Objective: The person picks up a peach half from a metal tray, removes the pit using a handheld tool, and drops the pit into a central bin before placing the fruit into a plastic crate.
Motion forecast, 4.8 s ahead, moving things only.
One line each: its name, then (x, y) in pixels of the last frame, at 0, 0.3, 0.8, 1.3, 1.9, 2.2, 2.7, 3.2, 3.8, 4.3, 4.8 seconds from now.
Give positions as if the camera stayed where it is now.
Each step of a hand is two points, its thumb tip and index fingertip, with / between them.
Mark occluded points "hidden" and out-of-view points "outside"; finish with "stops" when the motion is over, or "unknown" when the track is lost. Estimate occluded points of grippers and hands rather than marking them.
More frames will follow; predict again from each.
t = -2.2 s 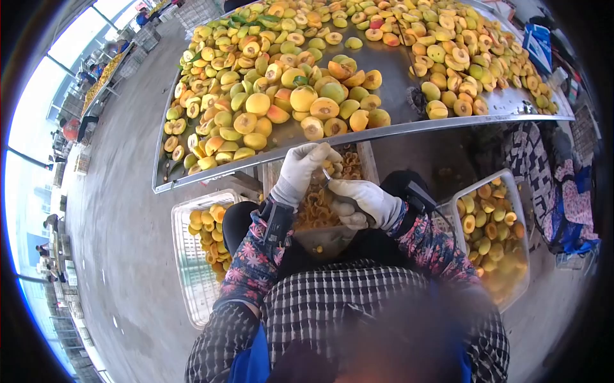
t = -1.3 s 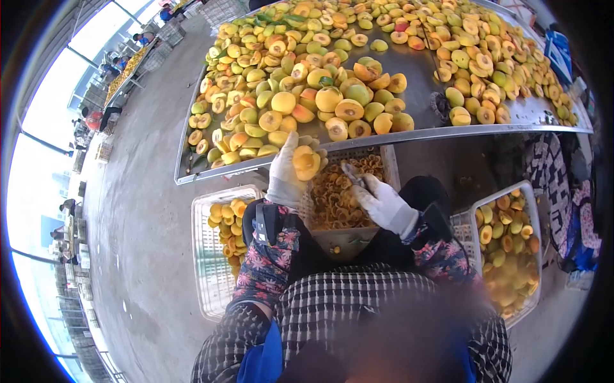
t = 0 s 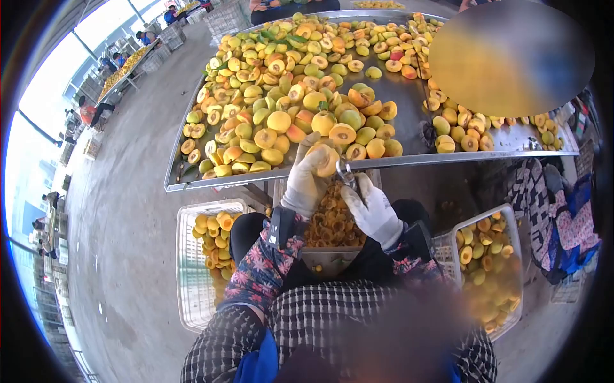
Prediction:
metal pitting tool: (346, 175) (338, 187) hidden hidden hidden (325, 205) (340, 202) (338, 212) (330, 176) (335, 195) (338, 219)
yellow peach half: (324, 161) (325, 170) (328, 170) (315, 165) (320, 178) (323, 186) (294, 181) hidden hidden hidden hidden
yellow peach half: (266, 138) (266, 138) (266, 138) (266, 138) (266, 138) (266, 138) (266, 138) (265, 138) (309, 165) (322, 182) (327, 202)
left hand: (316, 149)/(319, 139) (298, 150)/(320, 151) (326, 163)/(330, 162) (300, 156)/(313, 156) (306, 161)/(320, 164) (311, 157)/(324, 167) (293, 156)/(300, 163) (259, 137)/(240, 130) (291, 144)/(307, 143) (302, 151)/(331, 167) (299, 168)/(334, 184)
right hand: (347, 199)/(353, 188) (333, 195)/(343, 187) (330, 202)/(327, 188) (332, 194)/(332, 180) (324, 200)/(321, 212) (334, 198)/(327, 216) (346, 207)/(342, 220) (343, 223)/(340, 201) (332, 196)/(335, 175) (340, 207)/(344, 191) (338, 233)/(342, 215)

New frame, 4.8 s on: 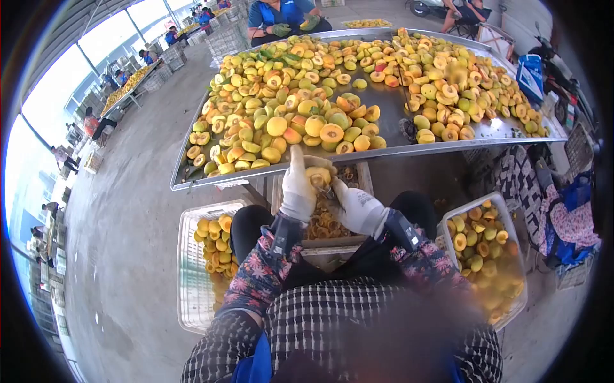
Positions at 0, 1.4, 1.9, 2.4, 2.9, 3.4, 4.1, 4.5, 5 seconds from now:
metal pitting tool: (328, 192) hidden (345, 196) (336, 194) (300, 150) (318, 167) (322, 164) (332, 167) (334, 190)
yellow peach half: (318, 178) (329, 156) hidden hidden hidden hidden hidden hidden hidden
yellow peach half: (272, 154) (272, 154) (272, 154) (271, 152) (284, 149) (309, 155) (320, 157) (302, 157) hidden
left hand: (293, 147)/(323, 162) (316, 138)/(329, 146) (214, 157)/(201, 160) (285, 152)/(266, 141) (258, 134)/(281, 132) (286, 131)/(313, 141) (299, 130)/(321, 143) (283, 134)/(302, 141) (305, 135)/(300, 122)
right hand: (329, 203)/(331, 189) (342, 169)/(339, 184) (348, 206)/(345, 185) (337, 203)/(342, 192) (303, 163)/(305, 149) (322, 175)/(324, 164) (328, 167)/(321, 179) (335, 174)/(329, 184) (339, 197)/(344, 191)

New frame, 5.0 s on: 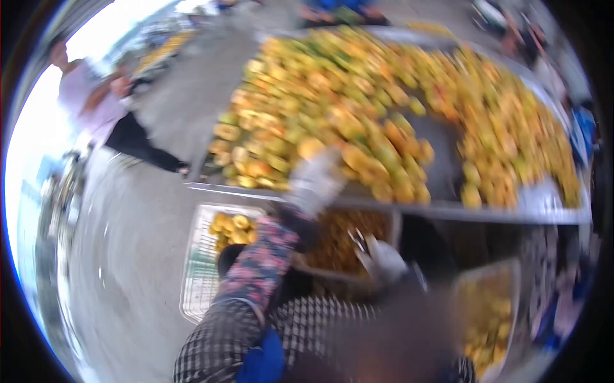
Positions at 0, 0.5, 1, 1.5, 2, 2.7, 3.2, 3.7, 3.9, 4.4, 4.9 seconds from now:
metal pitting tool: (359, 241) (350, 232) (340, 221) (328, 209) (330, 220) (337, 223) (338, 224) (339, 227) (342, 227) (358, 234) (358, 246)
yellow peach half: (372, 171) (346, 184) (318, 196) (318, 200) (322, 204) (330, 207) (336, 213) (339, 214) (342, 215) (319, 204) hidden
left hand: (342, 174)/(339, 156) (363, 175)/(354, 162) (299, 183)/(314, 179) (298, 184)/(314, 182) (302, 186)/(320, 188) (308, 186)/(333, 193) (324, 186)/(340, 202) (322, 185)/(344, 200) (327, 186)/(345, 201) (318, 186)/(324, 192) (316, 182)/(303, 167)
right hand: (362, 252)/(369, 244) (367, 241)/(362, 235) (353, 245)/(353, 236) (327, 225)/(334, 210) (328, 232)/(336, 217) (335, 235)/(338, 221) (335, 235)/(333, 231) (336, 238)/(334, 241) (344, 233)/(339, 247) (358, 244)/(356, 248) (363, 256)/(369, 242)

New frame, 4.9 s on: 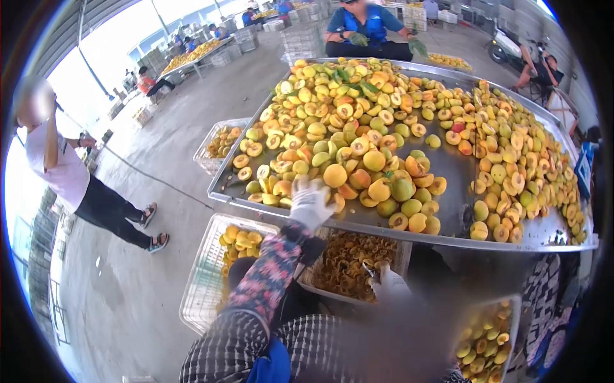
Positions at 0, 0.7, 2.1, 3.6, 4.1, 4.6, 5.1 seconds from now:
metal pitting tool: (370, 272) (377, 241) (360, 253) (369, 259) (369, 259) (369, 262) (382, 265)
yellow peach half: (337, 203) (347, 209) (357, 238) (361, 250) (365, 247) (367, 252) (317, 226)
left hand: (338, 208)/(326, 192) (340, 201)/(350, 199) (348, 213)/(365, 228) (362, 215)/(376, 239) (358, 217)/(372, 239) (362, 222)/(374, 242) (322, 200)/(324, 210)
right hand: (374, 281)/(381, 269) (375, 257)/(380, 242) (357, 263)/(360, 249) (368, 269)/(364, 269) (366, 265)/(362, 265) (366, 269)/(362, 274) (382, 276)/(385, 275)

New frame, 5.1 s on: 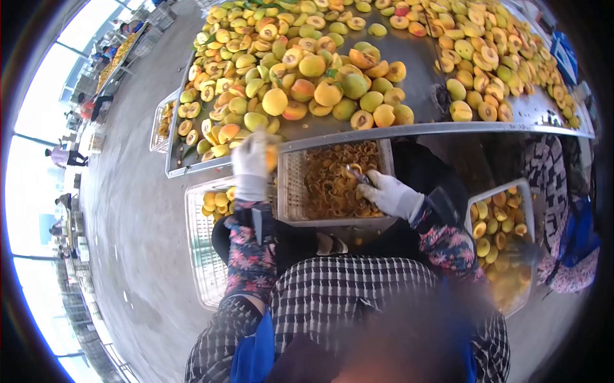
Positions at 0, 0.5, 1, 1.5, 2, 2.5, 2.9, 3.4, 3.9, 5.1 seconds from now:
metal pitting tool: (358, 175) (352, 180) (325, 143) (327, 158) (324, 156) (327, 165) (337, 170) (355, 186) (353, 188) (325, 162)
yellow peach half: (274, 101) (277, 97) (299, 134) (312, 143) (313, 142) (323, 151) (331, 148) (206, 158) hidden hidden
red-blushed peach half: (295, 110) (295, 110) (295, 110) (295, 110) (295, 110) (295, 110) (295, 110) (295, 110) (294, 111) (316, 142)
left hand: (260, 128)/(270, 137) (293, 104)/(275, 86) (274, 116)/(300, 109) (292, 123)/(317, 121) (277, 123)/(303, 118) (294, 120)/(322, 130) (314, 122)/(334, 133) (214, 143)/(214, 143) (296, 109)/(275, 107) (283, 127)/(306, 122)
right hand: (361, 188)/(367, 185) (355, 193)/(364, 188) (329, 163)/(334, 145) (326, 169)/(328, 149) (325, 174)/(331, 164) (329, 174)/(324, 186) (344, 173)/(339, 190) (360, 198)/(360, 181) (358, 200)/(359, 180) (326, 174)/(334, 156)

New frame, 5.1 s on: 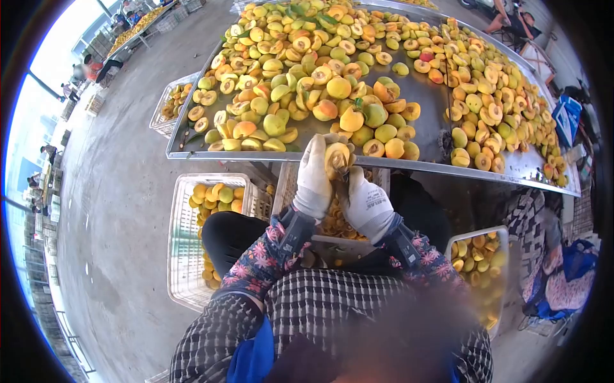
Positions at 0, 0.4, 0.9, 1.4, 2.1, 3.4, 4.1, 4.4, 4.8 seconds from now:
metal pitting tool: (342, 178) (341, 180) (344, 184) (358, 186) (354, 202) (348, 178) (344, 176) (347, 183) (350, 180)
red-blushed peach half: (337, 158) (337, 163) (341, 169) (319, 158) hidden hidden hidden hidden hidden
yellow peach half: (351, 120) (351, 120) (351, 120) (351, 120) (361, 114) (342, 161) (348, 159) (351, 165) (349, 168)
left hand: (314, 137)/(334, 137) (326, 139)/(341, 149) (335, 142)/(349, 155) (301, 135)/(315, 138) (365, 128)/(349, 109) (318, 148)/(335, 144) (326, 148)/(338, 148) (333, 146)/(346, 152) (340, 147)/(350, 151)
right hand: (341, 189)/(351, 174) (340, 196)/(344, 176) (342, 193)/(339, 203) (369, 188)/(354, 201) (356, 213)/(359, 201) (341, 187)/(352, 182) (340, 185)/(338, 179) (346, 192)/(347, 182) (351, 190)/(351, 189)

